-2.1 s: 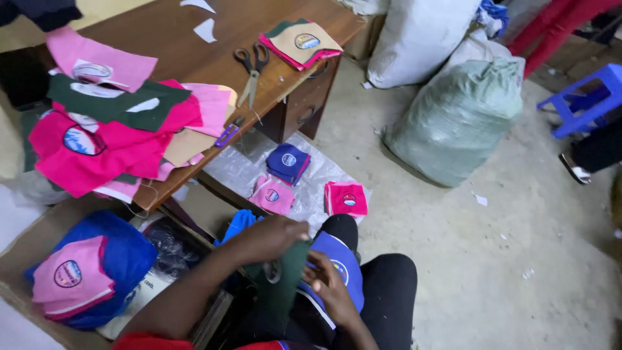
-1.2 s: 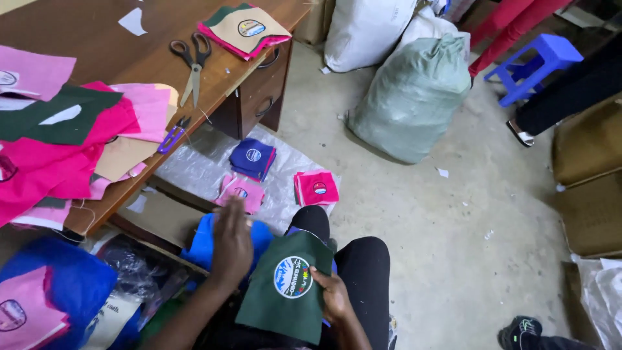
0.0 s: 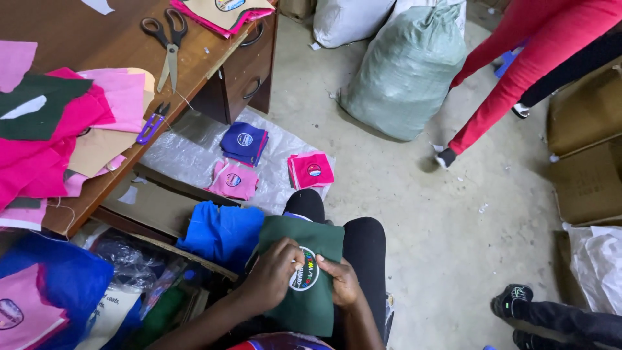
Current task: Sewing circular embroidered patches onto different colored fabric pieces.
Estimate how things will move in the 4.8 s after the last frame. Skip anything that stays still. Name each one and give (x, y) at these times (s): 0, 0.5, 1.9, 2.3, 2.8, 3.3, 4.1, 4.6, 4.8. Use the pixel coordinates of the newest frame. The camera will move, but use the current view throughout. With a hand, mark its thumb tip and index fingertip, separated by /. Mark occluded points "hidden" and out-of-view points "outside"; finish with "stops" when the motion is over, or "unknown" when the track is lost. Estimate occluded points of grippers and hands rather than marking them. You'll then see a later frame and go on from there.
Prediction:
green fabric piece with round patch: (303, 274) (299, 273) (308, 257) (310, 261) (310, 264) (312, 266) (333, 249) (333, 256) (327, 257)
purple thread snips: (152, 125) (152, 125) (298, 242) (294, 244) (295, 245) (297, 244) (150, 123) (150, 115) (150, 115)
left hand: (297, 265)/(299, 264) (300, 262)/(301, 260) (296, 251)/(308, 233) (299, 259)/(311, 240) (300, 256)/(311, 242) (300, 257)/(313, 245) (157, 126)/(149, 115) (134, 114)/(133, 106) (15, 120)/outside
right hand: (322, 259)/(312, 253) (317, 259)/(307, 252) (330, 249)/(327, 232) (331, 250)/(326, 238) (331, 251)/(325, 243) (333, 253)/(328, 245) (357, 245)/(358, 239) (354, 250)/(358, 239) (343, 249)/(344, 241)

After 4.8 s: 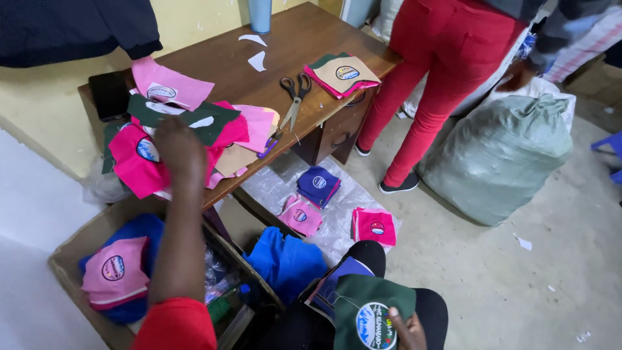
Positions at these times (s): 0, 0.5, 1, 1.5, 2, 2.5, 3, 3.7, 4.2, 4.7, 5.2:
green fabric piece with round patch: (375, 316) (374, 319) (372, 310) hidden hidden hidden hidden hidden hidden (384, 312) (392, 285)
green fabric piece with round patch: (187, 120) (182, 123) (223, 188) (345, 309) (355, 309) (354, 313) (348, 314) (353, 318) (359, 307) (320, 264) (345, 312)
left hand: (183, 132)/(172, 117) (188, 142)/(180, 139) (205, 161)/(206, 166) (345, 241)/(340, 251) (349, 293)/(348, 246) (360, 294)/(364, 287) (344, 262)/(343, 255) (346, 276)/(346, 274) (344, 291)/(337, 283) (304, 259)/(318, 267) (395, 326)/(422, 322)
right hand: (394, 312)/(396, 306) (387, 312)/(382, 303) (393, 306)/(384, 296) (398, 317)/(385, 308) (420, 321)/(392, 298) (373, 326)/(372, 315) (365, 330)/(363, 323) (376, 330)/(376, 317) (377, 317)/(379, 303) (405, 321)/(395, 312) (419, 318)/(385, 302)

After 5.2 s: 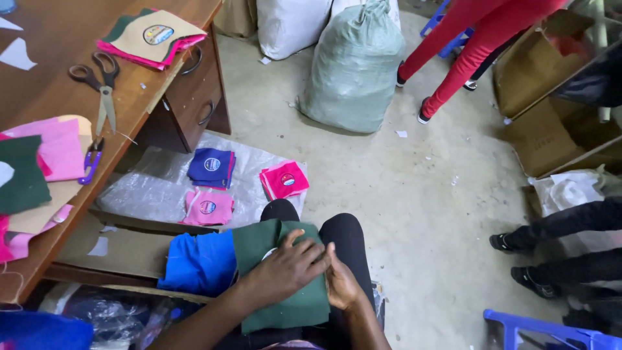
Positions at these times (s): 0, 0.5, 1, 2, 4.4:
green fabric piece with round patch: (277, 277) (284, 272) (284, 267) (290, 265) hidden
green fabric piece with round patch: (17, 174) (17, 174) (17, 174) (33, 187) (301, 248)
left hand: (311, 268)/(330, 252) (284, 245)/(294, 230) (270, 254)/(269, 247) outside/(5, 217) outside
right hand: (334, 246)/(304, 249) (301, 276)/(294, 271) (300, 280)/(294, 259) (312, 251)/(303, 249) (320, 253)/(319, 241)

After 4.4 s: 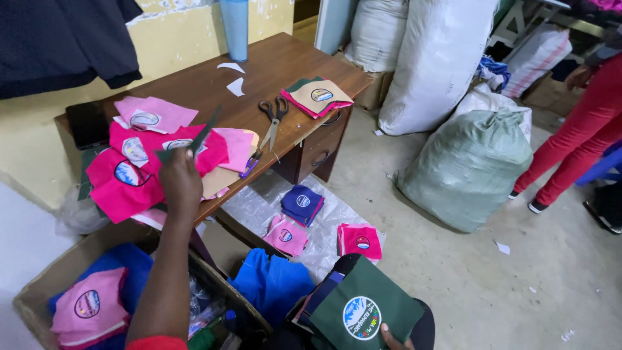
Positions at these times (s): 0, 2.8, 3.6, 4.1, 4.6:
green fabric piece with round patch: (192, 144) (369, 311) (355, 317) (373, 304) (385, 314)
green fabric piece with round patch: hidden hidden (372, 243) (371, 344) outside
hot pink fabric piece with patch: (136, 151) (127, 155) (299, 241) (323, 287) (331, 288)
left hand: (194, 158)/(196, 155) (76, 135)/(81, 144) (348, 297)/(355, 292) (345, 337)/(344, 338) (333, 298)/(322, 269)
right hand: (385, 326)/(385, 312) (380, 332)/(379, 318) (366, 322)/(364, 315) (333, 329)/(333, 322) outside

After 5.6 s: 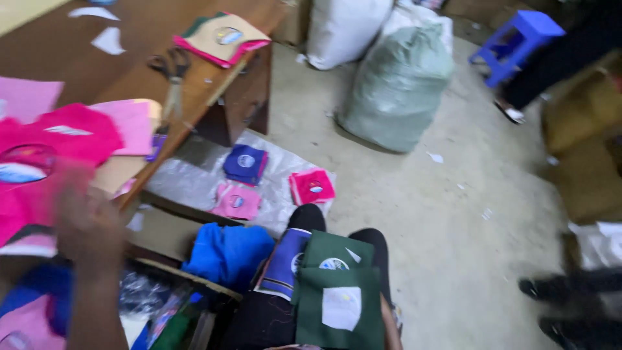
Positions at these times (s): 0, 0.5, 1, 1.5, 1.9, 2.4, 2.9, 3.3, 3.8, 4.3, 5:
green fabric piece with round patch: (336, 255) (337, 265) (343, 245) (347, 271) hidden hidden hidden hidden hidden hidden hidden
green fabric piece with round patch: (339, 307) (341, 313) (326, 284) (310, 241) (331, 259) (343, 303) (312, 269) stops
left hand: (114, 183)/(95, 174) (309, 321)/(334, 320) (313, 262)/(306, 254) (285, 244)/(285, 234) (312, 277)/(305, 256) (304, 276)/(310, 259) (296, 265)/(292, 245) (285, 271)/(283, 254) (258, 275)/(273, 272) (273, 279)/(278, 279) (265, 278)/(277, 275)
right hand: (359, 281)/(355, 269) (384, 339)/(380, 322) (364, 287)/(362, 273) (352, 279)/(350, 269) (367, 275)/(347, 267) (354, 297)/(349, 285) (318, 259)/(311, 241) (301, 269)/(297, 254) (284, 286)/(288, 268) (276, 299)/(288, 270) (306, 260)/(309, 276)

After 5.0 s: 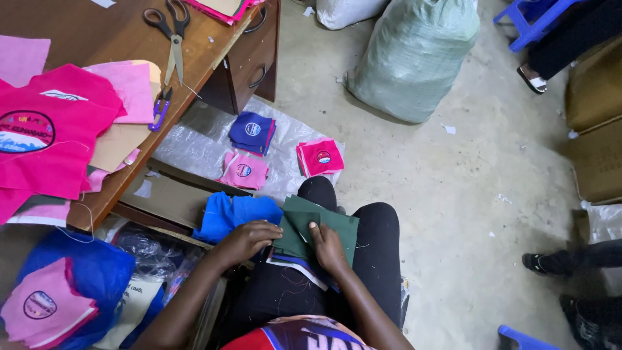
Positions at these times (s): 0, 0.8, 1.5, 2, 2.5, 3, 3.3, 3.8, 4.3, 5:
left hand: (270, 242)/(282, 239) (296, 222)/(289, 223) (278, 236)/(280, 236) (289, 228)/(291, 230) (301, 252)/(304, 236) (292, 246)/(289, 248) (297, 233)/(296, 236) (291, 257)/(296, 245) (310, 226)/(307, 225) (285, 254)/(287, 251)
right hand: (312, 225)/(314, 240) (301, 229)/(308, 235) (305, 230)/(310, 239) (307, 228)/(311, 240) (310, 229)/(314, 244) (306, 227)/(313, 243) (310, 227)/(313, 244) (311, 229)/(312, 241) (304, 236)/(313, 243) (310, 231)/(309, 240)

